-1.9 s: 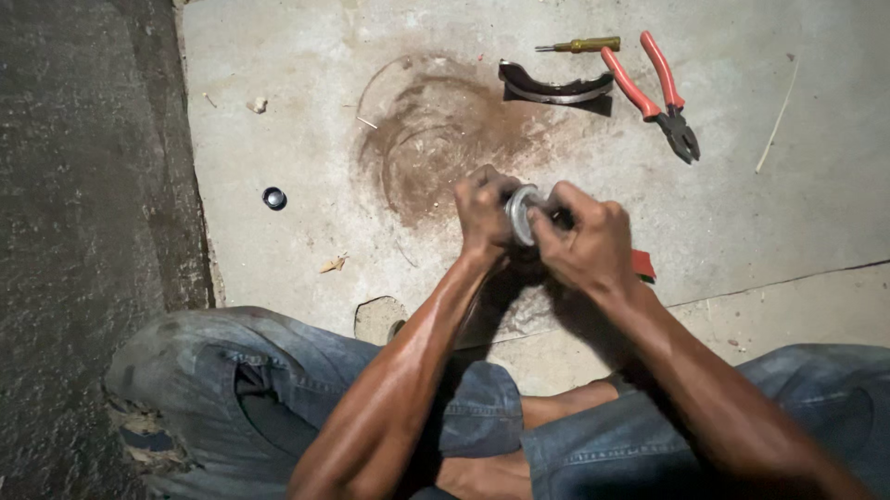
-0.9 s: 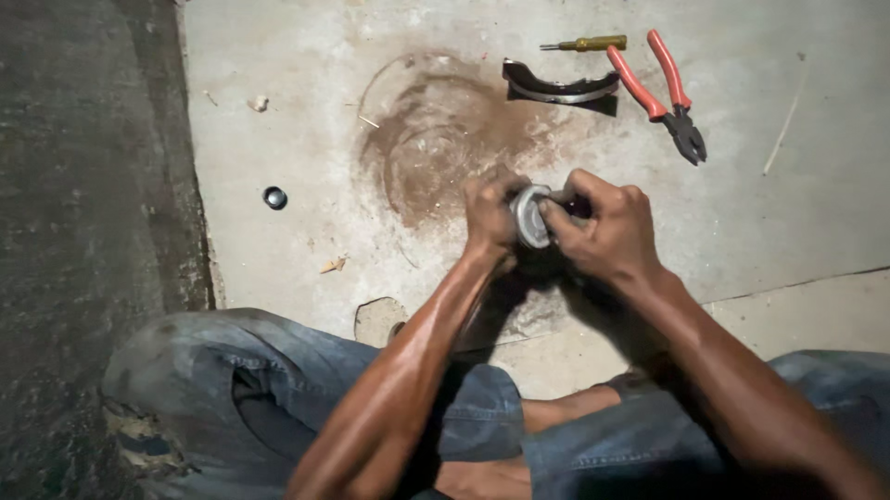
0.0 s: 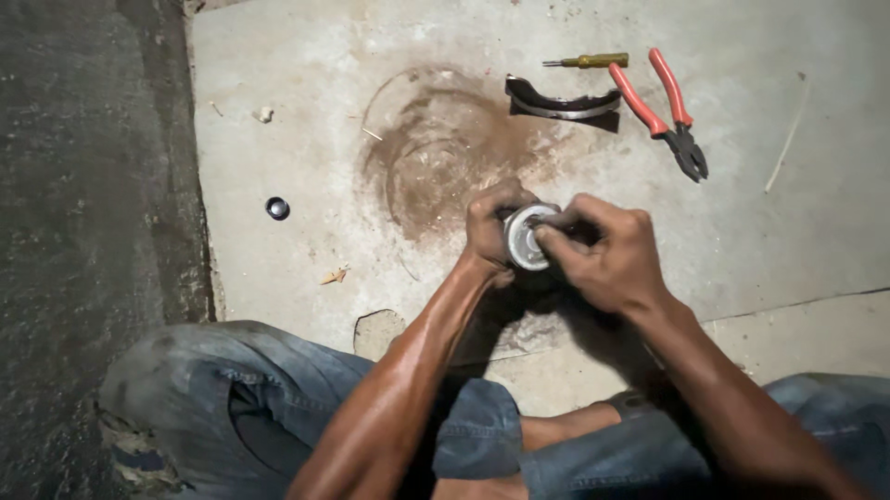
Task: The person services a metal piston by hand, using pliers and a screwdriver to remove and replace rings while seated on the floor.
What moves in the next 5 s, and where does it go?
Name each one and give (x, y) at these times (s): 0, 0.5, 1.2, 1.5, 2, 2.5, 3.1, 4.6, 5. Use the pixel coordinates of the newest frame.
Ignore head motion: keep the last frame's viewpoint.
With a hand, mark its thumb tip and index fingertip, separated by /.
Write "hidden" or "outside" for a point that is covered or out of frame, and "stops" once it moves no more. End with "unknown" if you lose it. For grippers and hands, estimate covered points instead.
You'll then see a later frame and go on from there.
silver metal piston: (530, 236) (524, 229) (527, 225) (526, 228) (528, 226) (533, 224) (525, 218) stops
left hand: (517, 194)/(528, 206) (509, 184)/(515, 196) (526, 202)/(530, 202) (538, 212)/(532, 203) (535, 206)/(529, 200) (521, 189)/(527, 200) (535, 197)/(529, 189) (508, 175)/(516, 185) (512, 175)/(521, 184)
right hand: (548, 231)/(563, 225) (556, 217)/(572, 213) (544, 214)/(556, 220) (545, 214)/(548, 215) (542, 223)/(541, 217) (544, 221)/(545, 223) (544, 215)/(549, 225) (551, 238)/(568, 240) (542, 247)/(556, 252)

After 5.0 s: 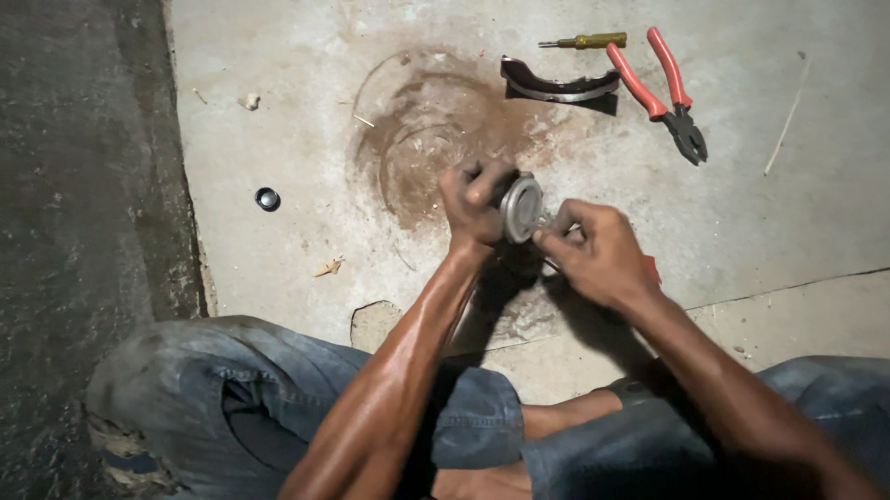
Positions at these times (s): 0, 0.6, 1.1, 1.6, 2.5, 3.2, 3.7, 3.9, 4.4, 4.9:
silver metal piston: (520, 208) (501, 194) (518, 203) (503, 198) (513, 199) stops
small flat metal blade: (542, 222) (537, 214) (542, 210) (549, 206) (537, 208) (540, 221) (540, 220) (532, 223) (537, 226) (536, 229)
left hand: (503, 165)/(513, 175) (524, 170)/(516, 187) (509, 170)/(507, 172) (495, 165)/(488, 153) (496, 157)/(501, 175) (502, 168)/(503, 175) (507, 166)/(505, 170) (502, 157)/(508, 168) (507, 155)/(506, 169) (509, 161)/(511, 175)
right hand: (535, 239)/(549, 243) (548, 222)/(552, 234) (557, 220)/(570, 222) (557, 213)/(556, 207) (541, 216)/(544, 217) (540, 231)/(535, 227) (538, 229)/(538, 232) (533, 224)/(538, 222) (541, 228)/(543, 234) (541, 230)/(533, 244)

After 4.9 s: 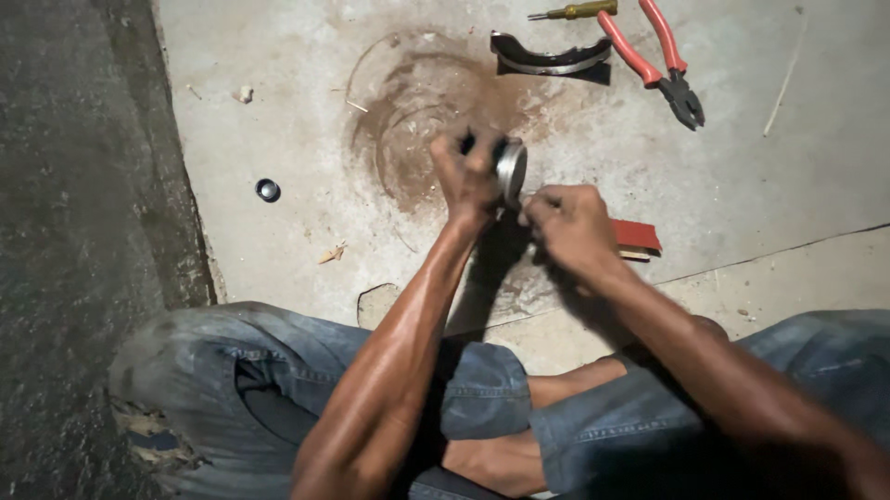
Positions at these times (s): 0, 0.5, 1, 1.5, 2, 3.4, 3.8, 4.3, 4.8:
silver metal piston: (508, 169) (509, 164) (493, 178) (508, 189) (515, 207) (534, 158) (541, 172) (518, 191) (510, 216)
small flat metal blade: (527, 199) (541, 186) (555, 173) (558, 158) (542, 173) hidden (570, 143) (566, 138) (533, 200)
left hand: (496, 131)/(500, 146) (497, 133)/(498, 131) (469, 122)/(502, 143) (480, 127)/(530, 160) (491, 134)/(530, 166) (507, 139)/(532, 169) (525, 207)/(500, 181) (549, 218)/(489, 174) (501, 241)/(504, 187)
right hand: (531, 199)/(525, 214) (522, 220)/(522, 223) (561, 181)/(567, 179) (562, 165)/(567, 162) (518, 197)/(535, 184) (519, 188)/(524, 153) (554, 160)/(546, 171) (571, 129)/(560, 143) (531, 193)/(540, 202)

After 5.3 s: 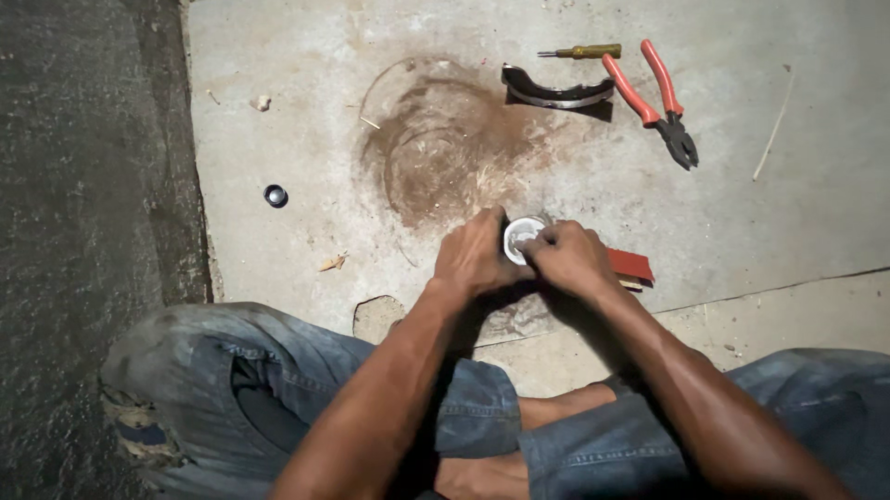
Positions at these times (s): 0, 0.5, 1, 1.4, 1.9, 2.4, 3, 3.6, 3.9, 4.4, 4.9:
silver metal piston: (524, 240) (524, 239) (523, 239) (526, 239) (525, 237) (525, 239) (523, 250) (538, 264) stops
black-handled screwdriver: (581, 295) (581, 295) (581, 295) (581, 295) (581, 295) (581, 295) (581, 295) (581, 295) (581, 295) (565, 242) (520, 188)
small flat metal blade: (526, 243) hidden hidden hidden hidden hidden (548, 234) (551, 240) (546, 206) hidden hidden
left hand: (528, 274)/(500, 217) (517, 271)/(515, 204) (509, 261)/(523, 215) (525, 262)/(523, 216) (518, 260)/(522, 215) (517, 258)/(519, 215) (529, 284)/(520, 204) (549, 266)/(538, 221) (531, 235)/(531, 228) (565, 250)/(564, 205) (546, 214)/(537, 204)
right hand: (524, 245)/(539, 251) (526, 256)/(536, 237) (522, 256)/(529, 247) (526, 258)/(531, 247) (524, 261)/(528, 247) (525, 260)/(527, 246) (565, 239)/(560, 227) (569, 229)/(561, 217) (574, 236)/(581, 209) (604, 258)/(597, 243) (659, 160)/(686, 144)

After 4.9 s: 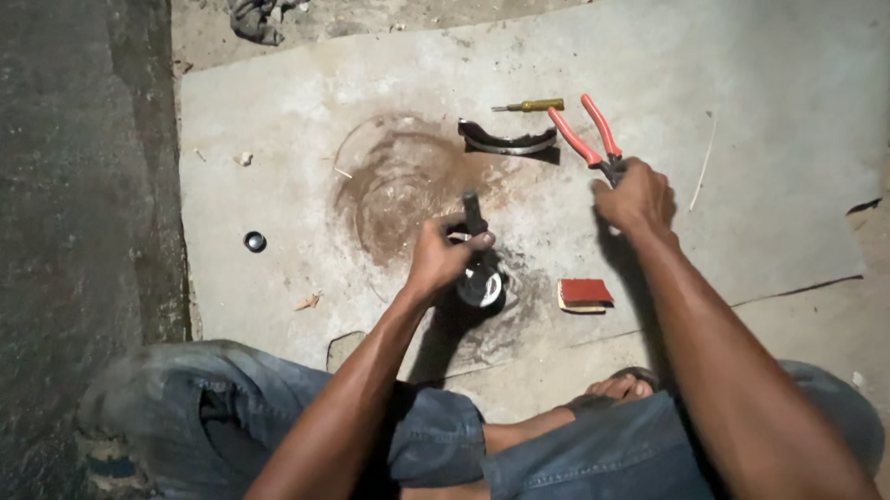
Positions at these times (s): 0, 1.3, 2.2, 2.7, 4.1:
red-handled pliers: (605, 161) (584, 225) (580, 211) (593, 225) (570, 212)
black-handled screwdriver: (474, 219) (476, 215) (464, 203) (464, 226) (519, 231)
left hand: (488, 239)/(482, 231) (496, 244)/(489, 234) (480, 227)/(479, 219) (484, 248)/(473, 236) (518, 263)/(516, 238)
right hand: (588, 189)/(611, 174) (603, 182)/(582, 200) (582, 232)/(577, 190) (582, 244)/(595, 193) (560, 267)/(582, 179)

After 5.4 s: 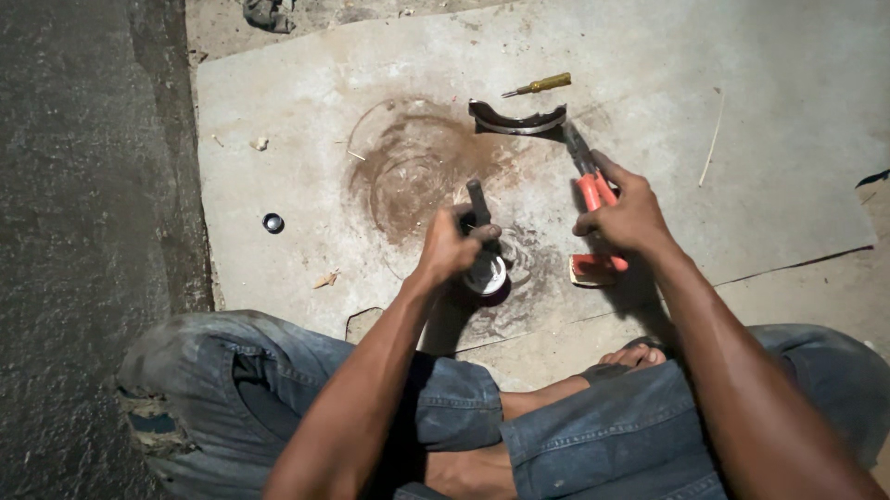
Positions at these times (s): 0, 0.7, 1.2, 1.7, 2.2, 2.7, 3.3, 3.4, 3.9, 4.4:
red-handled pliers: (590, 178) (556, 150) (556, 180) (559, 191) (557, 191) (554, 197) (554, 193) stops
black-handled screwdriver: (480, 208) (499, 215) (435, 191) (484, 229) (462, 198) (473, 210) (497, 233) (498, 230) (498, 233) (492, 228)
left hand: (495, 231)/(487, 226) (507, 241)/(500, 226) (458, 202)/(456, 204) (500, 283)/(483, 218) (469, 217)/(467, 203) (483, 225)/(476, 213) (495, 251)/(498, 222) stops
right hand: (580, 225)/(596, 151) (544, 206)/(560, 111) (550, 229)/(553, 146) (561, 238)/(564, 169) (559, 238)/(562, 168) (559, 244)/(558, 173) (561, 238)/(558, 168) (562, 239)/(556, 167) (564, 238)/(553, 163) (557, 243)/(550, 161)

